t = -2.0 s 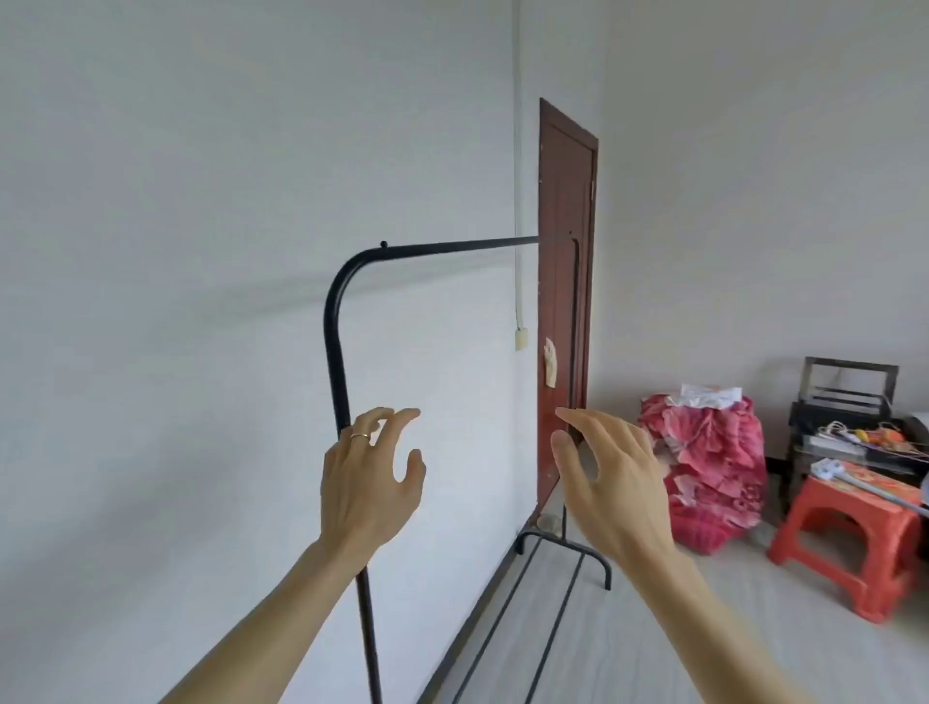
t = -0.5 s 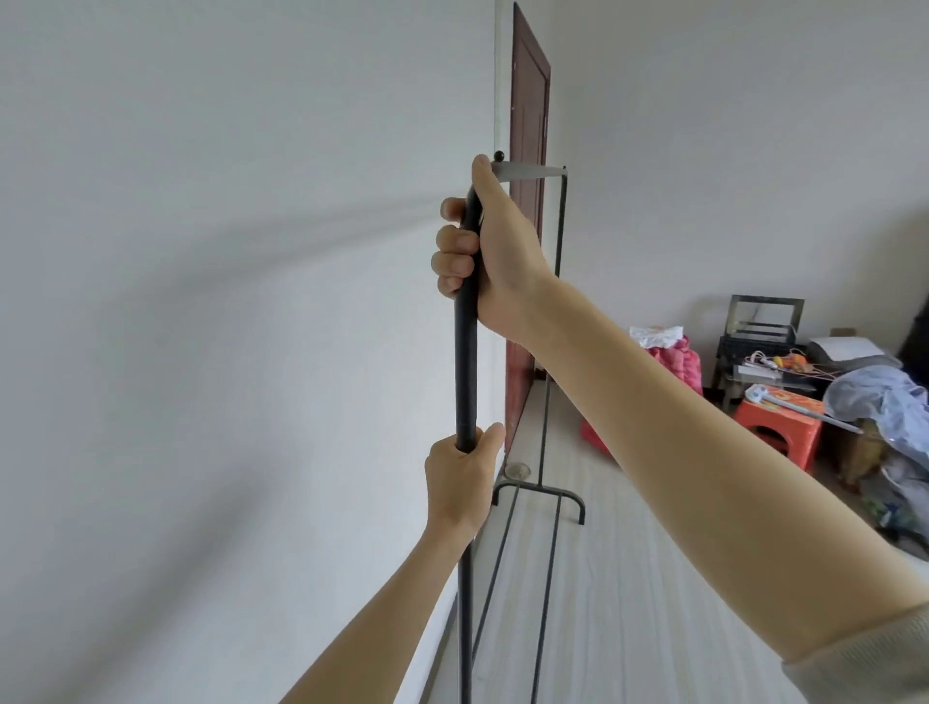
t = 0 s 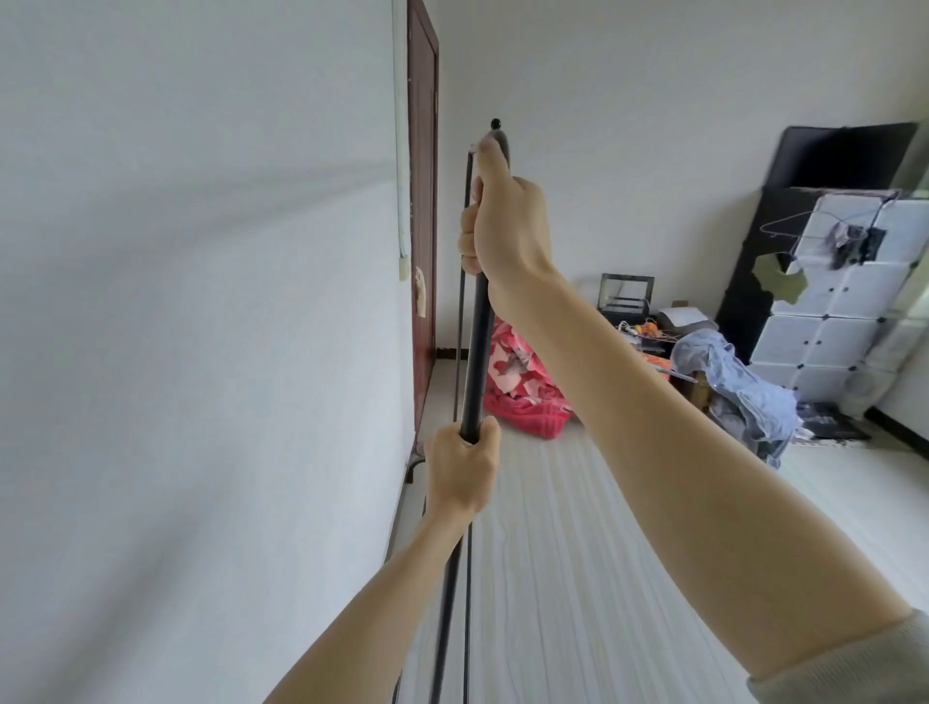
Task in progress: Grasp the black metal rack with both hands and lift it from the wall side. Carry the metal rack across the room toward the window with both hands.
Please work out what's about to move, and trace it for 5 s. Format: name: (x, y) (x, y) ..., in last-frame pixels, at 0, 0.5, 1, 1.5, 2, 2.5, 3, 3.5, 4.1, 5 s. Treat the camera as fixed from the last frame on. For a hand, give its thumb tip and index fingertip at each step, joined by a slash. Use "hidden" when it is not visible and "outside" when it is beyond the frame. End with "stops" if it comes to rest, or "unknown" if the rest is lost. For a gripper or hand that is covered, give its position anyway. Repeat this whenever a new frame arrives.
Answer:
black metal clothes rack: (473, 392) (519, 413) (523, 409) (549, 408) (622, 414) (721, 448) (759, 471) (729, 427) (648, 355) (689, 362)
left hand: (491, 427)/(475, 461) (537, 438)/(519, 478) (536, 437)/(514, 472) (557, 432)/(537, 464) (613, 433)/(594, 469) (668, 443)/(647, 482) (669, 447)/(643, 483) (628, 415)/(622, 454) (578, 378)/(565, 399) (699, 422)/(656, 421)
right hand: (482, 156)/(503, 200) (567, 145)/(558, 209) (574, 149)/(557, 210) (616, 151)/(589, 207) (726, 150)/(684, 205) (840, 149)/(781, 206) (842, 154)/(791, 186) (700, 188)/(698, 205) (600, 208)/(595, 217) (765, 232)/(729, 275)

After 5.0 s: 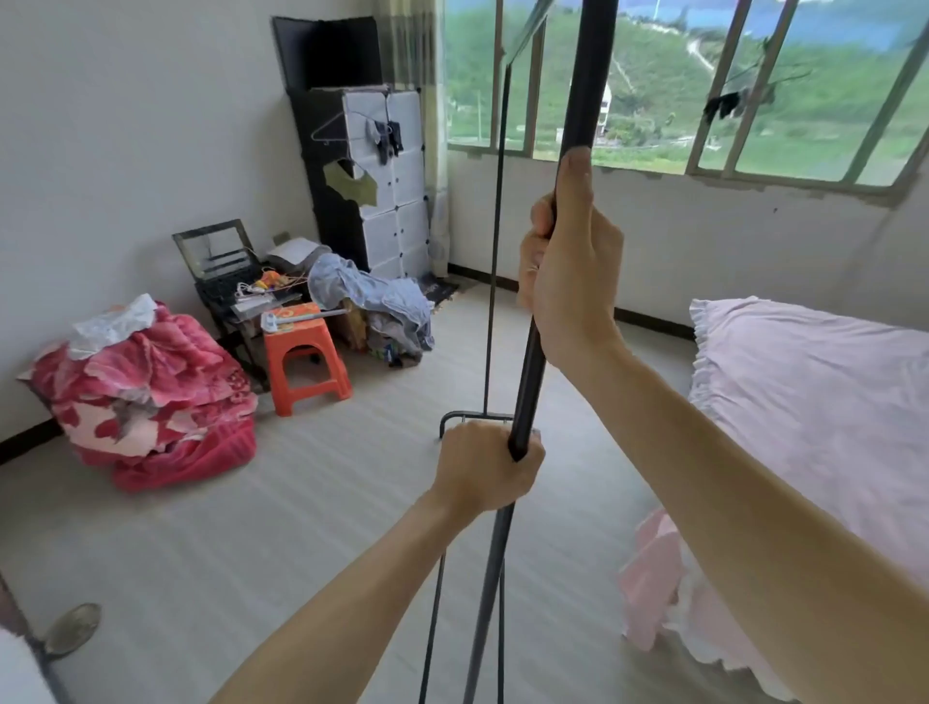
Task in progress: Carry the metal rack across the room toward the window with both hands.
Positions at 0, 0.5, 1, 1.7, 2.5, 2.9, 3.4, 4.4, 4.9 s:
black metal clothes rack: (520, 385) (561, 277) (553, 223) (582, 186) (605, 162) (608, 155) (624, 150) (658, 144) (529, 171)
left hand: (530, 430)/(491, 465) (546, 339)/(526, 351) (546, 267)/(532, 276) (577, 226)/(566, 230) (602, 199)/(596, 200) (608, 191)/(604, 192) (623, 177)/(623, 181) (669, 167)/(664, 173) (647, 202)/(642, 206)
right hand: (570, 153)/(550, 243) (564, 163)/(585, 196) (560, 144)/(572, 161) (584, 130)/(595, 139) (607, 121)/(617, 126) (612, 119)/(623, 122) (627, 117)/(638, 120) (672, 112)/(683, 117) (672, 174)/(679, 176)

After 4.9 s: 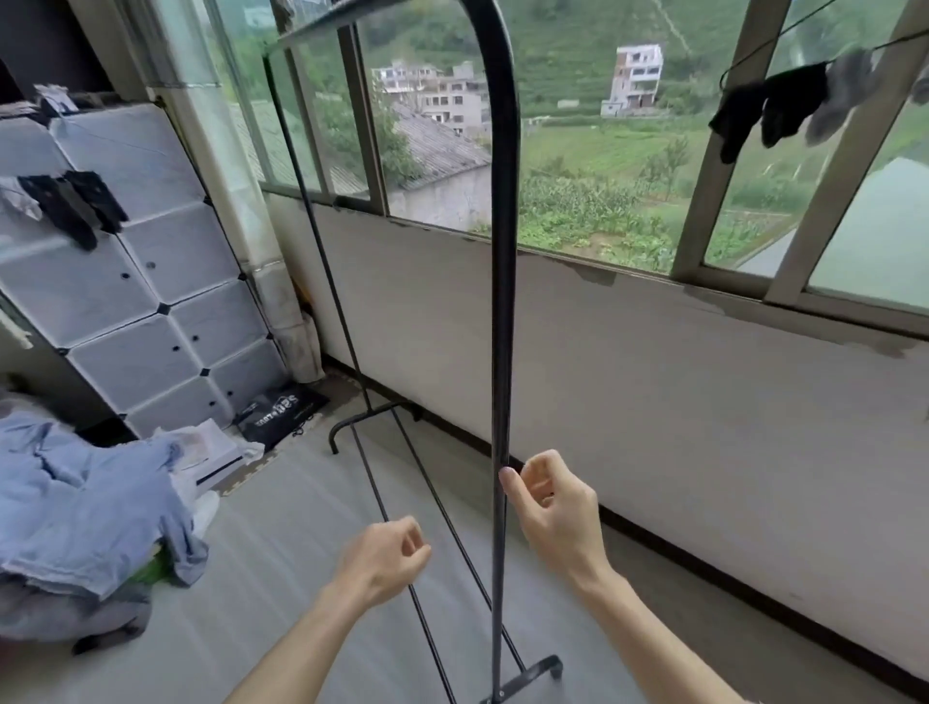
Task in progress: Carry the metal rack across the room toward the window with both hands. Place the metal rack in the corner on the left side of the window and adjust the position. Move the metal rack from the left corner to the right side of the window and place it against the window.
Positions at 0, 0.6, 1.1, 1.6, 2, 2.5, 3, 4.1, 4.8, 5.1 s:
black metal clothes rack: (436, 370) (436, 370) (436, 370) (436, 370) (436, 370) (283, 191) (269, 191) (258, 187) stops
left hand: (432, 542)/(421, 547) (194, 511)/(197, 513) (115, 405)/(121, 405) (198, 268)/(201, 269) (268, 235)/(270, 231) (306, 233)/(312, 231) (295, 227)/(296, 228) (271, 237)/(275, 241) (318, 292)/(325, 299) (337, 302)/(347, 310)
right hand: (503, 473)/(526, 489) (294, 514)/(298, 504) (234, 373)/(242, 363) (254, 242)/(260, 235) (263, 177)/(283, 170) (278, 139)/(278, 157) (262, 136)/(264, 155) (266, 174)/(271, 174) (315, 298)/(325, 290) (336, 304)/(347, 296)

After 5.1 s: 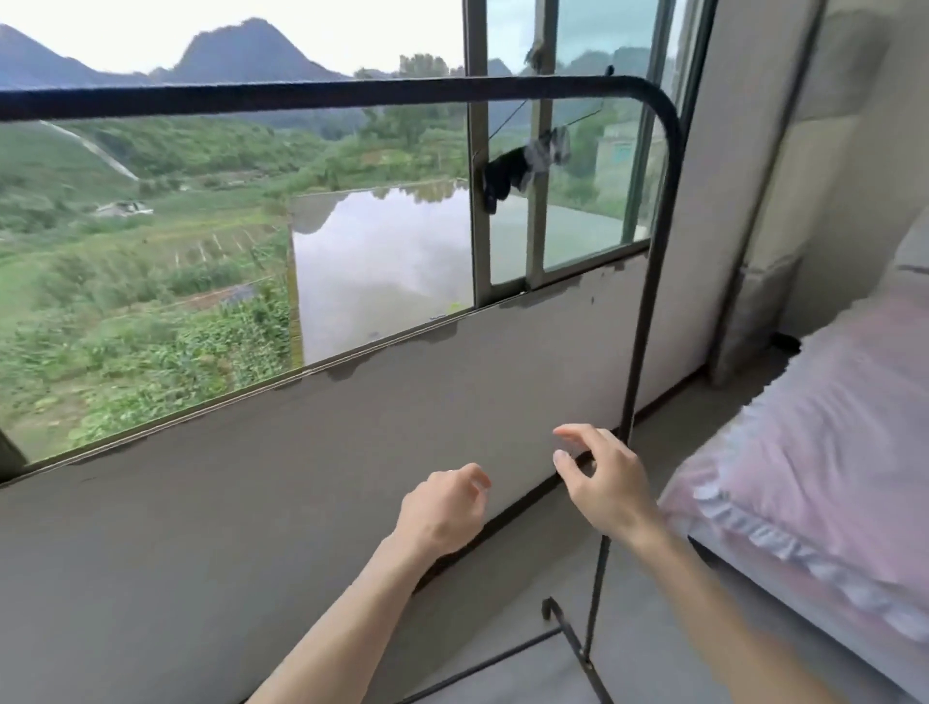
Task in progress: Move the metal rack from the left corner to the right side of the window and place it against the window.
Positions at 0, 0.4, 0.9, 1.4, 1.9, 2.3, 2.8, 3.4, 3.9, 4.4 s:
black metal clothes rack: (486, 377) (486, 377) (625, 303) (597, 350) (547, 325) (520, 315) (476, 328) (470, 348) (485, 332) (482, 289)
left hand: (478, 490)/(491, 486) (598, 375)/(600, 366) (646, 397)/(635, 398) (626, 382)/(623, 385) (564, 340)/(562, 341) (537, 326)/(534, 327) (531, 318)/(524, 320) (532, 329)/(529, 339) (545, 338)/(534, 339) (547, 163)/(531, 166)
right hand: (557, 457)/(549, 437) (651, 278)/(668, 268) (653, 248)/(644, 282) (625, 241)/(627, 266) (556, 219)/(555, 241) (526, 214)/(525, 235) (510, 213)/(517, 227) (523, 229)/(533, 242) (537, 235)/(528, 258) (544, 238)/(543, 248)

